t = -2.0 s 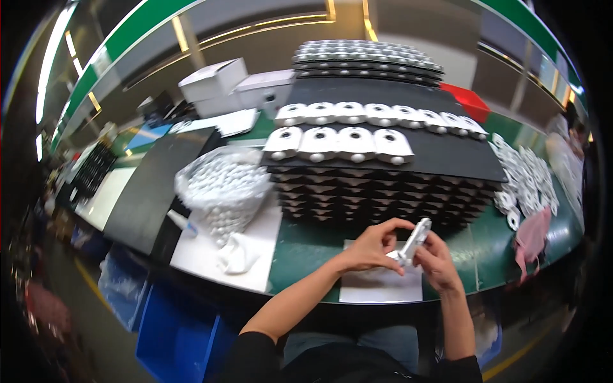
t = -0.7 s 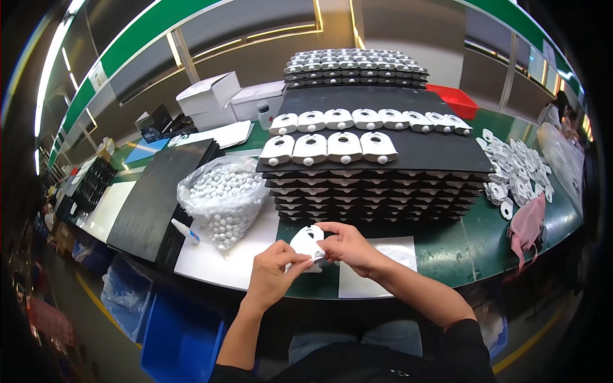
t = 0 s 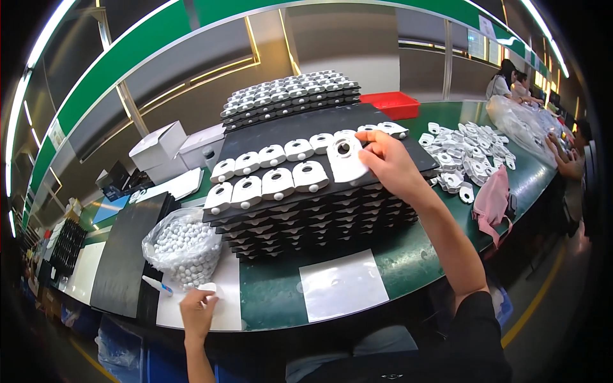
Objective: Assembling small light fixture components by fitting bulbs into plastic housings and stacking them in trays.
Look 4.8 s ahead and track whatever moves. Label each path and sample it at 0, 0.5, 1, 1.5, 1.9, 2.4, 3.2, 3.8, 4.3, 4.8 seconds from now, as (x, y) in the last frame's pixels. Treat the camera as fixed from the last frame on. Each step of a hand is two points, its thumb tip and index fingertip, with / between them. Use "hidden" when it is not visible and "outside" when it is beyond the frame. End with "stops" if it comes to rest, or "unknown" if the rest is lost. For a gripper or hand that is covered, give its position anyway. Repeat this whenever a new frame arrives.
white plastic housing: hidden hidden (465, 193) (429, 232) (404, 237) (340, 274) (341, 275) (368, 272) (368, 261) (363, 247)
small white bulb: hidden hidden hidden (321, 251) (326, 245) (328, 244) (329, 241) (335, 247) (338, 250) (341, 254)
left hand: (214, 298)/(211, 297) (251, 275)/(257, 277) (316, 261)/(323, 248) (319, 244)/(315, 256) (321, 241)/(326, 247) (325, 246)/(327, 244) (325, 244)/(330, 242) (332, 250)/(338, 247) (337, 256)/(341, 248) (340, 261)/(340, 256)
right hand: (361, 156)/(358, 142) (415, 131)/(414, 122) (453, 211)/(458, 201) (436, 244)/(433, 229) (416, 241)/(415, 235) (352, 275)/(349, 271) (353, 277)/(350, 271) (371, 272)/(377, 266) (369, 264)/(373, 255) (364, 252)/(364, 244)

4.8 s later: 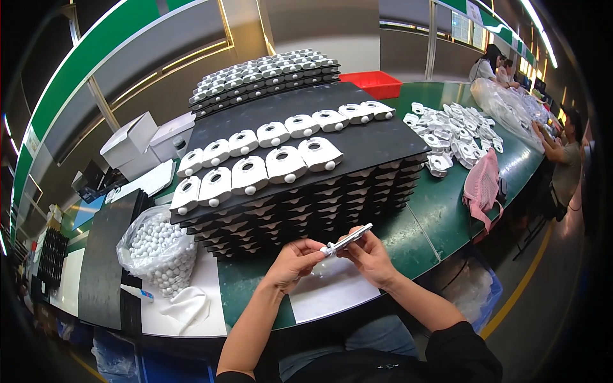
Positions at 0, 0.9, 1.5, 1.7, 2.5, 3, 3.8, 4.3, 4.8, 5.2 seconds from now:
white plastic housing: (349, 238) (343, 204) (353, 145) stops
white plastic housing: hidden hidden hidden hidden (428, 220) (343, 259) (324, 275) (355, 244) stops
small white bulb: (325, 250) (348, 198) (364, 157) stops
small white bulb: hidden hidden hidden (303, 242) (310, 240) (311, 234) (312, 236) (322, 245) (329, 251) (332, 260)
left hand: (324, 255)/(324, 250) (329, 256)/(316, 241) (306, 248)/(310, 244) (303, 237)/(310, 241) (307, 237)/(314, 236) (306, 236)/(312, 237) (309, 241)/(310, 235) (320, 252)/(322, 239) (329, 258)/(330, 241) (332, 268)/(326, 235)
right hand: (350, 244)/(349, 236) (360, 216)/(355, 196) (400, 103)/(398, 96) (420, 145)/(417, 141) (435, 226)/(434, 211) (358, 261)/(354, 258) (338, 274)/(336, 267) (356, 247)/(352, 244) (357, 245)/(352, 239) (354, 248)/(348, 243)

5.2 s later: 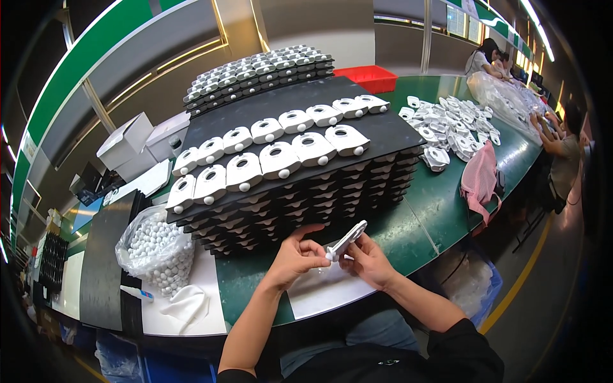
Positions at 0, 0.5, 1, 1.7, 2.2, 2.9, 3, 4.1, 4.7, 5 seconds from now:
white plastic housing: (348, 239) (362, 217) (388, 120) (376, 132) stops
white plastic housing: hidden hidden hidden hidden (440, 165) (322, 265) (320, 267) (353, 238) (351, 237) (343, 238)
small white bulb: (329, 256) (364, 205) (401, 140) (390, 141) stops
small white bulb: hidden hidden hidden (302, 234) (301, 232) (303, 228) (304, 228) (324, 244) (326, 249) (328, 254)
left hand: (329, 263)/(323, 230) (289, 229)/(291, 237) (294, 240)/(300, 236) (295, 229)/(302, 237) (298, 230)/(305, 229) (299, 230)/(303, 227) (299, 231)/(303, 227) (325, 252)/(322, 240) (330, 260)/(327, 245) (333, 265)/(325, 255)
right hand: (351, 243)/(345, 238) (367, 223)/(360, 222) (397, 116)/(393, 109) (442, 162)/(441, 151) (452, 174)/(451, 170) (334, 266)/(331, 260) (334, 267)/(331, 261) (355, 242)/(350, 235) (353, 243)/(348, 234) (349, 246)/(343, 236)

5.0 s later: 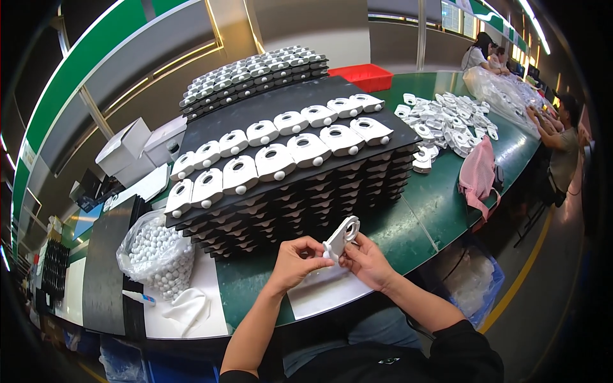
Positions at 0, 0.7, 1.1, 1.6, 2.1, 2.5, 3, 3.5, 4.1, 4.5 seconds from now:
white plastic housing: (307, 149) (307, 149) (307, 149) (307, 149) (307, 149) (296, 130) (285, 112) (281, 107) stops
white plastic housing: (341, 139) (341, 139) (341, 139) (341, 139) (341, 139) (325, 120) (309, 103) stops
white plastic housing: (371, 130) (371, 130) (371, 130) (371, 130) (365, 130) (348, 113) (331, 97) stops
white plastic housing: (342, 237) (398, 127) (388, 130) (354, 91) stops
white plastic housing: (207, 188) (207, 188) (207, 188) (207, 188) (212, 184) (212, 160) (213, 136) stops
white plastic housing: (239, 174) (239, 174) (239, 174) (239, 174) (239, 174) (237, 150) (235, 127) stops
white plastic housing: (274, 162) (274, 162) (274, 162) (274, 162) (274, 162) (267, 140) (260, 121) (257, 115) stops
white plastic housing: (183, 166) (183, 166) (183, 166) (183, 166) (184, 164) (187, 148) (191, 132) stops
white plastic housing: (207, 154) (207, 154) (207, 154) (207, 154) (207, 151) (209, 135) (211, 121) stops
white plastic housing: (233, 143) (233, 143) (233, 143) (233, 143) (233, 143) (232, 127) (232, 112) stops
white plastic housing: (262, 133) (262, 133) (262, 133) (262, 133) (262, 133) (258, 120) (255, 107) (251, 102) stops
white plastic housing: (290, 123) (290, 123) (290, 123) (290, 123) (290, 123) (283, 111) (277, 101) stops
white plastic housing: (319, 115) (319, 115) (319, 115) (319, 115) (319, 115) (310, 102) (301, 89) (296, 88) stops
white plastic housing: (344, 107) (344, 107) (344, 107) (344, 107) (341, 105) (331, 95) (320, 84) stops
white plastic housing: (367, 102) (367, 102) (367, 102) (367, 102) (366, 100) (355, 91) (343, 82) (338, 83) (335, 84) (335, 87)
small white bulb: (327, 255) (379, 178) (403, 138) hidden hidden hidden hidden hidden hidden hidden
left hand: (332, 265)/(324, 255) (311, 244)/(309, 236) (286, 232)/(289, 235) (210, 200)/(191, 168) (236, 204)/(219, 154) unknown
right hand: (348, 245)/(342, 236) (422, 129)/(419, 113) (398, 119)/(396, 118) (378, 127)/(372, 87) (356, 160)/(340, 113) unknown

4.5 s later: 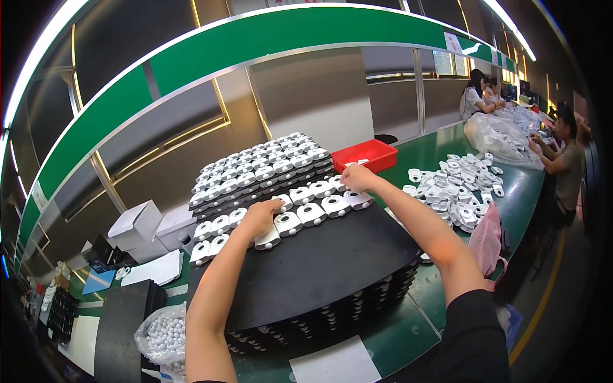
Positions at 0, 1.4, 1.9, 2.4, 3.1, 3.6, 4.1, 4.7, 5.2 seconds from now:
white plastic housing: hidden hidden (427, 255) (427, 255) (427, 255) (427, 255) (428, 250) (430, 300) (409, 324)
small white bulb: hidden hidden hidden hidden hidden hidden hidden (284, 360) (328, 340)
handful of small white bulbs: hidden hidden hidden hidden hidden hidden hidden (279, 381) (313, 357)
left hand: (275, 210)/(283, 204) (262, 239)/(264, 220) (233, 271)/(233, 242) (166, 327)/(160, 317) (179, 320)/(166, 321) (192, 337)/(166, 322) (160, 312)/(155, 315) (282, 354)/(284, 371) (327, 342)/(334, 334)
right hand: (347, 183)/(344, 182) (377, 204)/(365, 214) unknown

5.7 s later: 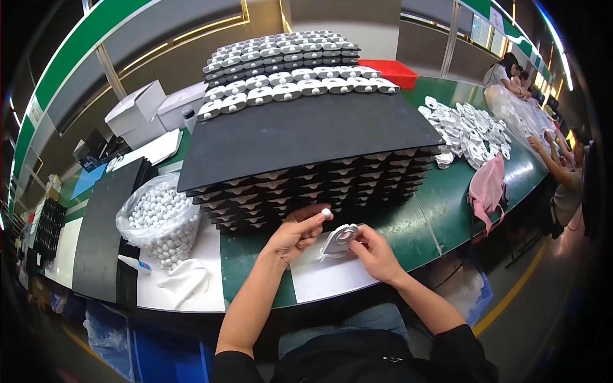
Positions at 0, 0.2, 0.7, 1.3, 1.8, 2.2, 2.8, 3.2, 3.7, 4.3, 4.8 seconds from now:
white plastic housing: (339, 240) (331, 248) (331, 252) (368, 225) (358, 246) (368, 218) (364, 219) (346, 222) (214, 135) (199, 133) (199, 133)
small white bulb: (326, 213) (325, 213) (327, 213) (329, 219) (334, 222) (339, 223) (342, 229) (324, 237) (213, 149) (195, 143) (195, 143)
handful of small white bulbs: (310, 239) (309, 238) (307, 236) (312, 231) (317, 227) (318, 228) hidden hidden hidden (309, 241) (276, 224)
left hand: (324, 215)/(328, 210) (322, 217)/(326, 211) (322, 216)/(327, 211) (328, 223)/(330, 216) (331, 227)/(336, 215) (338, 230)/(340, 220) (345, 236)/(344, 224) (338, 246)/(339, 228) (333, 233)/(337, 220) (320, 212)/(327, 221) (266, 209)/(281, 217)
right hand: (352, 243)/(349, 238) (343, 249)/(340, 244) (344, 252)/(342, 246) (368, 229)/(366, 225) (362, 254)/(367, 251) (368, 225)/(365, 218) (365, 224)/(362, 216) (356, 225)/(354, 214) (218, 124)/(224, 121) (283, 113)/(278, 99) (425, 153)/(427, 133)

